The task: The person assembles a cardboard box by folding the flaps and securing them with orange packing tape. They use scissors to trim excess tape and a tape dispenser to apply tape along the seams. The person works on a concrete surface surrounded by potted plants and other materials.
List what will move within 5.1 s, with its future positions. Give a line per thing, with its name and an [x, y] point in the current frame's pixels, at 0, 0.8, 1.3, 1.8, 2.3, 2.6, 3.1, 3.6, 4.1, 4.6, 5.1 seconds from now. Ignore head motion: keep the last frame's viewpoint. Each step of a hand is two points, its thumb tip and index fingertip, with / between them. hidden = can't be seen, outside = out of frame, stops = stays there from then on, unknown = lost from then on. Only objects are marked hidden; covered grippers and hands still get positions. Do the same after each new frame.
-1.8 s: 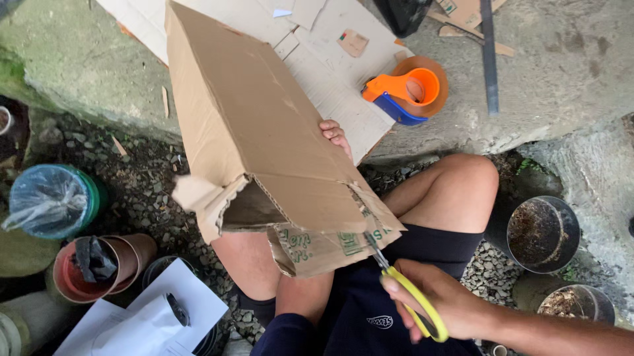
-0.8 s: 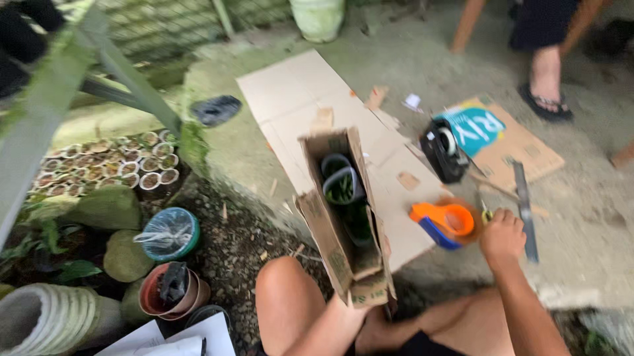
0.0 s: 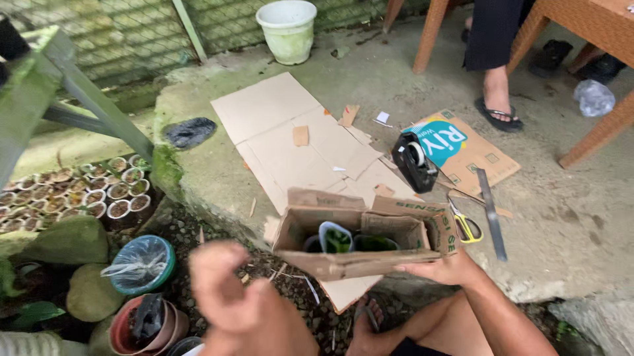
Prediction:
brown cardboard box: [357, 240] [357, 270] [356, 255] [379, 262] [381, 265] [374, 258] [353, 252] [349, 255] [352, 259] [359, 260] [362, 257]
left hand: [266, 276]/[238, 253] [363, 237]/[353, 216] [361, 293]/[385, 282] [350, 241]/[366, 215] [348, 253]/[365, 231] [340, 260]/[361, 229] [315, 231]/[331, 196] [301, 295]/[319, 234] [322, 290]/[321, 255] [333, 278]/[317, 266] [345, 284]/[351, 234]
right hand: [405, 266]/[414, 216] [408, 276]/[412, 253] [423, 264]/[415, 233] [410, 267]/[394, 249] [432, 249]/[410, 233] [406, 264]/[403, 248] [406, 268]/[407, 247] [405, 263]/[409, 243] [442, 302]/[401, 247] [409, 256]/[413, 256] [400, 244]/[398, 235]

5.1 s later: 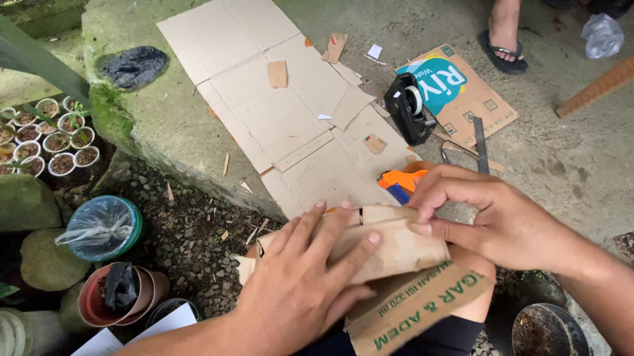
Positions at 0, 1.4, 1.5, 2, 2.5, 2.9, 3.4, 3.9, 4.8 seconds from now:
brown cardboard box: [381, 257] [380, 228] [380, 229] [345, 232] [342, 237] [336, 227] [328, 178] [349, 181] [350, 204]
left hand: [364, 293]/[374, 236] [352, 279]/[356, 221] [352, 274]/[356, 218] [342, 287]/[333, 227] [330, 290]/[327, 213] [327, 267]/[324, 211] [305, 200]/[281, 165] [322, 198]/[283, 132] [312, 191]/[322, 167]
right hand: [426, 236]/[424, 224] [402, 253]/[408, 217] [403, 253]/[417, 210] [363, 263]/[365, 223] [357, 270]/[363, 193] [346, 266]/[345, 169] [347, 189]/[379, 126] [376, 190]/[407, 130] [374, 234]/[400, 170]

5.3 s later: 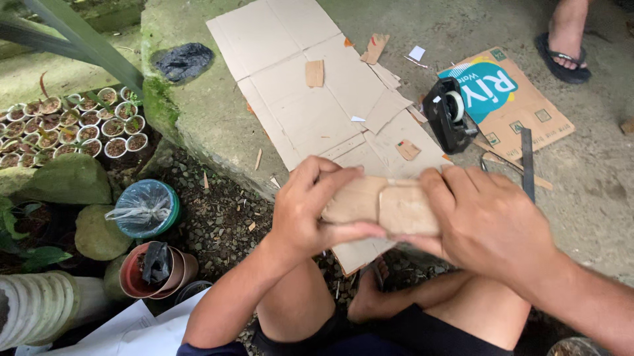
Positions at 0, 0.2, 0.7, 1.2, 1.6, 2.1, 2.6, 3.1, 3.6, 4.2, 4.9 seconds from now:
brown cardboard box: [381, 206] [378, 188] [353, 169] [326, 193] [331, 192] [337, 186] [295, 221] [263, 264] [277, 285] [283, 323] [307, 305]
left hand: [383, 239]/[354, 171] [378, 199]/[341, 132] [356, 196]/[320, 147] [380, 216]/[379, 184] [385, 211]/[383, 180] [393, 217]/[402, 168] [346, 228]/[343, 198] [285, 270]/[286, 260] [295, 295]/[298, 286] [305, 346]/[304, 334] [327, 321]/[327, 309]
right hand: [400, 232]/[432, 174] [398, 209]/[438, 156] [437, 152]/[445, 171] [406, 183]/[402, 190] [409, 190]/[406, 195] [403, 203]/[412, 191] [328, 249]/[346, 209] [279, 327]/[292, 264] [441, 216]/[465, 202] [445, 214]/[471, 193] [456, 214]/[472, 202]

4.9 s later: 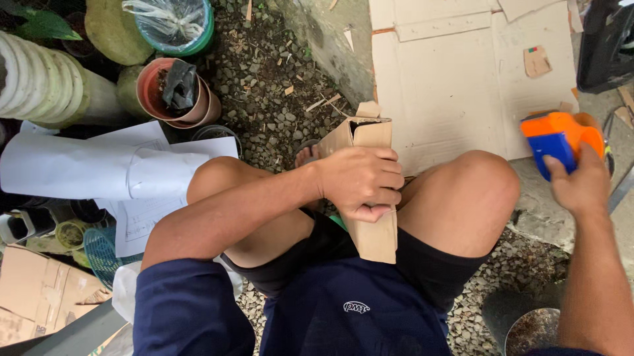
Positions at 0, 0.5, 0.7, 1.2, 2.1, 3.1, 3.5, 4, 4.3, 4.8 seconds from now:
brown cardboard box: [365, 188] [375, 168] [364, 165] [354, 163] [370, 161] [385, 210] [392, 237] [403, 275] [400, 251] [400, 251]
orange and blue tape dispenser: [562, 141] [613, 205] [590, 207] [429, 225] [442, 207] [551, 285] [543, 301] [560, 340] [574, 342] outside
left hand: [382, 211]/[387, 201] [384, 191]/[399, 171] [371, 195]/[375, 183] [352, 215]/[339, 198] [342, 210]/[355, 182] [377, 215]/[397, 229] [388, 244]/[433, 267] outside outside [308, 301]/[321, 297]
right hand: [547, 158]/[574, 152] [624, 232]/[616, 215] [616, 256]/[606, 233] [452, 223]/[442, 203] [450, 201]/[443, 192] [590, 294]/[565, 257] [572, 308]/[560, 275] outside/[611, 319] outside outside/[576, 333]

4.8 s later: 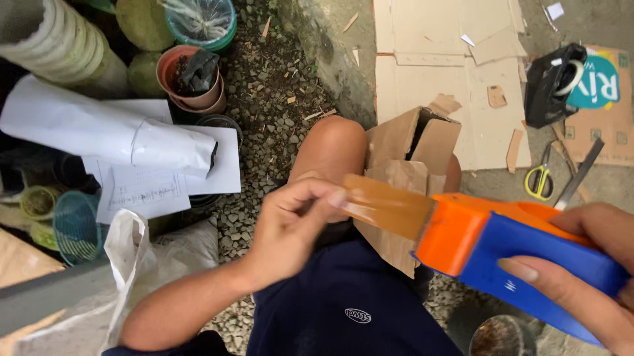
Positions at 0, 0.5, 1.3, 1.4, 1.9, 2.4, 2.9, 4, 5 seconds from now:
brown cardboard box: [406, 173] [406, 173] [408, 195] [411, 198] [414, 189] [407, 187] [399, 189] [389, 172] [467, 65]
orange and blue tape dispenser: [505, 252] [485, 257] [493, 268] [490, 269] [463, 247] [467, 239] [469, 235] [458, 213] [575, 126]
left hand: [339, 201]/[347, 204] [378, 211]/[379, 206] [369, 233]/[469, 208] [370, 228]/[430, 211] [411, 207]/[444, 208] [394, 209]/[427, 218] [398, 213]/[418, 225] [401, 196]/[421, 208] [433, 119]/[460, 120]
right hand: [508, 263]/[527, 228] [481, 259]/[535, 260] [502, 282]/[523, 260] [497, 283]/[514, 255] [469, 264]/[480, 234] [470, 256]/[486, 238] [467, 257]/[496, 241] [466, 251]/[458, 193] [520, 133]/[527, 106]

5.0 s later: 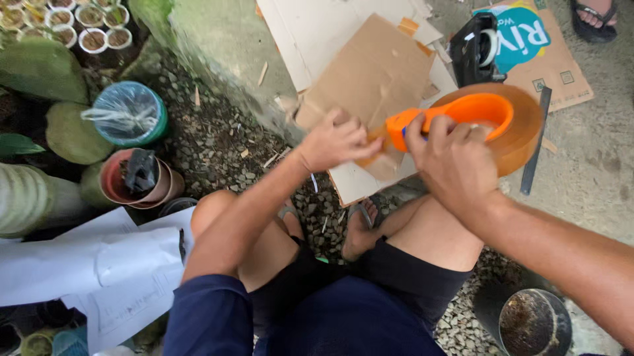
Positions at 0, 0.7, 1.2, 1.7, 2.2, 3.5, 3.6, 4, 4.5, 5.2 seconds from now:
brown cardboard box: [367, 89] [370, 90] [369, 95] [370, 107] [374, 111] [379, 114] [378, 115] [378, 115] [379, 112] [378, 109]
orange and blue tape dispenser: [471, 127] [428, 152] [434, 159] [436, 172] [462, 171] [455, 143] stops
left hand: [359, 146]/[381, 142] [356, 176]/[374, 161] [377, 160]/[379, 158] [377, 160]/[378, 157] [388, 165]/[385, 164] [378, 171]/[382, 163] [378, 172]/[381, 162] [378, 168]/[367, 140] [379, 162]/[377, 140] [319, 131]/[316, 128]
right hand: [432, 143]/[427, 117] [399, 161]/[398, 141] [405, 167]/[406, 148] [396, 170]/[404, 161] [420, 152]/[437, 132] [384, 173]/[390, 173] [384, 174]/[390, 173] [385, 171]/[389, 167] [381, 173]/[403, 155] [399, 169]/[411, 156]

